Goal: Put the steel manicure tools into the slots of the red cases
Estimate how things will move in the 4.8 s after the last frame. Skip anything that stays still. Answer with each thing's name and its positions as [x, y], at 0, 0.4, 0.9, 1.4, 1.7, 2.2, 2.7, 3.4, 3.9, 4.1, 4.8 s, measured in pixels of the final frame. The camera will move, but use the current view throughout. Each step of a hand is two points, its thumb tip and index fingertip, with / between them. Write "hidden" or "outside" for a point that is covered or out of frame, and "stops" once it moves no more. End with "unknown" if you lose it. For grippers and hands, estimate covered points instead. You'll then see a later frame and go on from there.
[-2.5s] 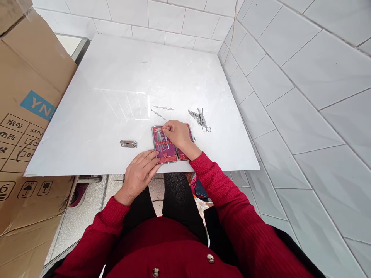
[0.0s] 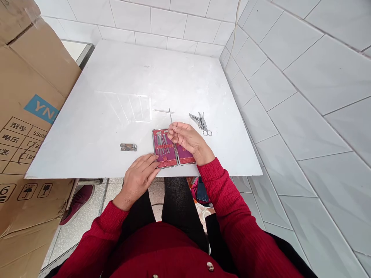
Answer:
slim steel cuticle tool: [171, 118] [169, 123] [166, 126] [169, 133] [168, 134] [168, 138] [168, 143] stops
flat steel nail file: [164, 111] [164, 111] [164, 111] [164, 111] [164, 111] [164, 111] [164, 111] [161, 111] [159, 111] [162, 117] [168, 131]
right hand: [170, 127]/[170, 129] [168, 131]/[169, 128] [166, 135]/[163, 119] [169, 134]/[166, 122] [170, 135]/[165, 124] [169, 129]/[166, 130] [169, 134]/[165, 134] [168, 112]/[166, 113] [168, 112]/[165, 114] [169, 116]/[169, 118] [174, 130]/[177, 130]

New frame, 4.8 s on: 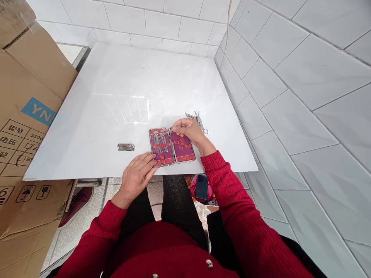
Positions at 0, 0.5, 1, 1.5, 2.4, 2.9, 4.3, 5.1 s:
flat steel nail file: [165, 130] [161, 127] [161, 132] [166, 141] [169, 134] [169, 132] [169, 137] [168, 140]
left hand: [155, 168]/[159, 161] [155, 168]/[157, 163] [156, 167]/[158, 163] [154, 151]/[155, 149] [159, 166]/[160, 162] stops
right hand: [170, 129]/[174, 129] [166, 125]/[167, 123] [167, 129]/[166, 127] [167, 134]/[166, 126] [167, 123]/[171, 121] [167, 122]/[170, 118] [165, 124]/[163, 127] [164, 128]/[165, 132]

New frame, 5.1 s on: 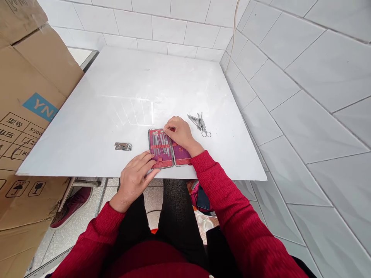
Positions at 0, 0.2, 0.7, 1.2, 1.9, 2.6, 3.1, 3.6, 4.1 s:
flat steel nail file: [167, 141] [166, 141] [161, 148] [154, 147] stops
large steel nail clipper: [123, 148] [123, 148] [123, 148] [123, 148] [123, 148] [126, 151] [144, 156] [164, 161] [160, 167]
right hand: [165, 129]/[165, 133] [165, 130]/[165, 134] [161, 131]/[162, 136] [160, 134]/[163, 137] [126, 146]/[128, 152] [132, 151]/[132, 150] [154, 147]/[150, 149] [173, 161]/[171, 162] [170, 167]/[171, 167]

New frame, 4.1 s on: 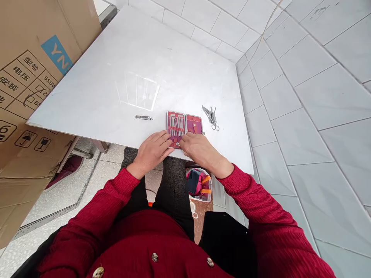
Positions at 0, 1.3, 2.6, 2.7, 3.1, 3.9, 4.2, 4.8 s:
smaller steel nail clipper: [144, 117] [144, 117] [176, 129] [182, 132] [178, 140] [174, 140] [170, 138] [169, 138]
left hand: [173, 149]/[173, 143] [173, 149]/[174, 142] [173, 149]/[174, 142] [173, 149]/[173, 143] [174, 148]/[173, 142] [173, 148]/[173, 140] [173, 146]/[173, 136] [171, 144]/[174, 135]
right hand: [184, 147]/[184, 148] [170, 131]/[167, 134] [183, 130]/[180, 129] [188, 135]/[186, 134] [182, 142]/[182, 141] [176, 140]/[174, 143] [174, 139]/[170, 141] [173, 138]/[170, 140]

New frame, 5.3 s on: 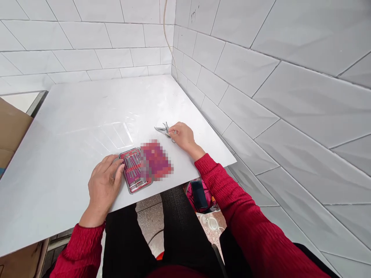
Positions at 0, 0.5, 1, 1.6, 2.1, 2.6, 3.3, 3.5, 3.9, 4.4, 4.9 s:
flat steel tweezers: [162, 130] [162, 130] [162, 130] [163, 137] [160, 151] [157, 155] stops
left hand: [122, 166]/[124, 163] [128, 150]/[132, 152] [125, 150]/[131, 153] [126, 151]/[131, 154] stops
right hand: [171, 132]/[168, 134] [172, 134]/[170, 139] [169, 135]/[168, 139] [167, 136]/[165, 139] [154, 143]/[151, 139] [152, 150]/[150, 148] [154, 149]/[151, 148] stops

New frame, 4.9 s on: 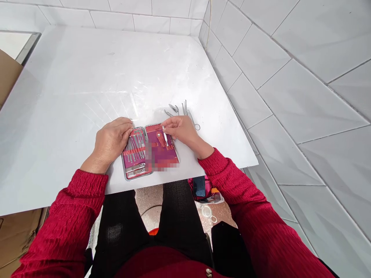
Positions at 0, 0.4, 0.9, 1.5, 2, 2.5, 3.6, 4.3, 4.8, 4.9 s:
flat steel tweezers: [165, 137] [166, 138] [165, 139] [167, 145] hidden hidden [170, 146] stops
thin pointed steel tweezers: [169, 114] [169, 114] [169, 114] [169, 114] [169, 114] [170, 115] [166, 140] stops
right hand: [163, 129]/[161, 128] [164, 130]/[161, 128] [165, 131]/[161, 131] [164, 132]/[162, 143] [159, 135]/[162, 141] [181, 116]/[178, 123] [163, 131]/[157, 128] [164, 129]/[158, 125] [164, 130]/[158, 126] [164, 130]/[159, 129]

